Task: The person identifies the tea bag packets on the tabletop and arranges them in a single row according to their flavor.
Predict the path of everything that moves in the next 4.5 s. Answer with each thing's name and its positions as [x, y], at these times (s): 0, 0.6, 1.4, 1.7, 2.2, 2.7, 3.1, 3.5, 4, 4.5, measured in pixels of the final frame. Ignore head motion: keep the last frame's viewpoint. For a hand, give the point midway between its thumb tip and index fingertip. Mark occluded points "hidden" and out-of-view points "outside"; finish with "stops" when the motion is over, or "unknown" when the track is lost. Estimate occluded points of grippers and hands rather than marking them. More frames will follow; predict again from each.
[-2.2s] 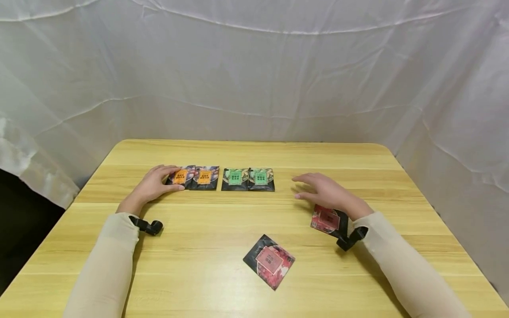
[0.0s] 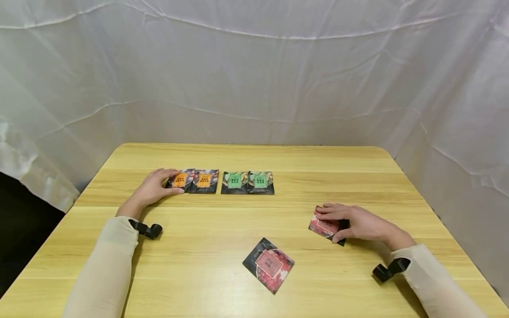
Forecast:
red and black tea bag packet: [328, 225] [326, 225] [321, 222] [316, 215] [307, 205] [300, 195] [294, 189] [291, 184] [290, 183] hidden
right hand: [325, 227] [322, 226] [316, 222] [311, 216] [302, 204] [294, 193] [289, 186] [286, 181] [284, 179] unknown

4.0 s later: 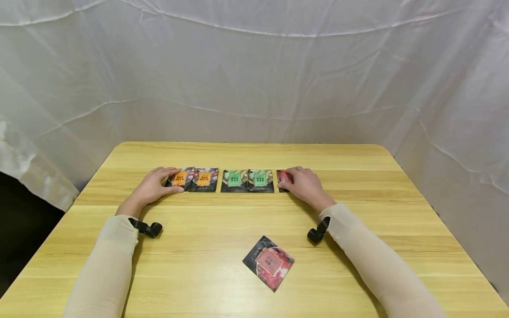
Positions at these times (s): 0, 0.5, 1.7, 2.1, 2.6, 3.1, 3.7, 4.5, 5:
red and black tea bag packet: [269, 262] [269, 262] [269, 262] [269, 262] [269, 262] [268, 263] [270, 260] [286, 231] [290, 227]

